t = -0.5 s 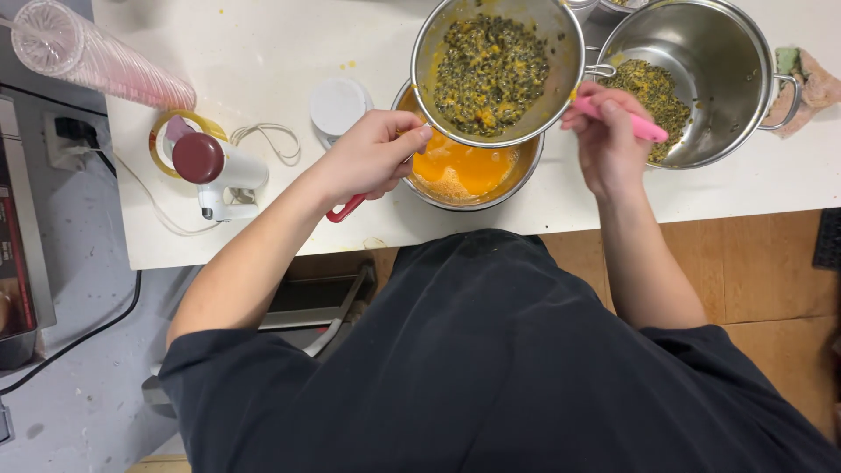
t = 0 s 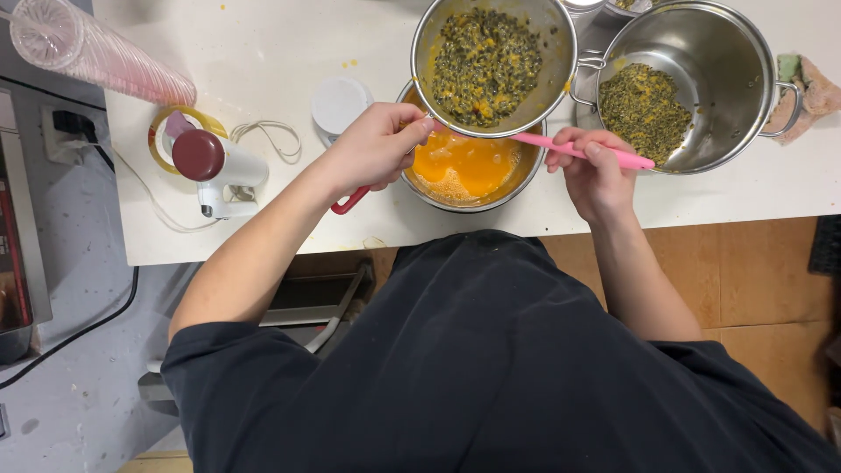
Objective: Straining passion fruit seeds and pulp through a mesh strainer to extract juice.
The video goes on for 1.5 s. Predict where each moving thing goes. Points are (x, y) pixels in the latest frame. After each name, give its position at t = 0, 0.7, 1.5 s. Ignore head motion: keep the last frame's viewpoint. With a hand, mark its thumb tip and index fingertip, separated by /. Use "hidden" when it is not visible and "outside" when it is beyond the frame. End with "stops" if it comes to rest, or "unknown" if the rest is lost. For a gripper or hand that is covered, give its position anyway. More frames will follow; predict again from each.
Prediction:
metal mesh strainer with red handle: (494, 59) (475, 55) (509, 82)
pink spatula: (549, 143) (580, 137) (558, 141)
left hand: (430, 122)/(431, 145) (419, 122)/(413, 146) (440, 143)/(431, 166)
right hand: (591, 146)/(576, 147) (611, 144)/(597, 143) (589, 138)/(576, 139)

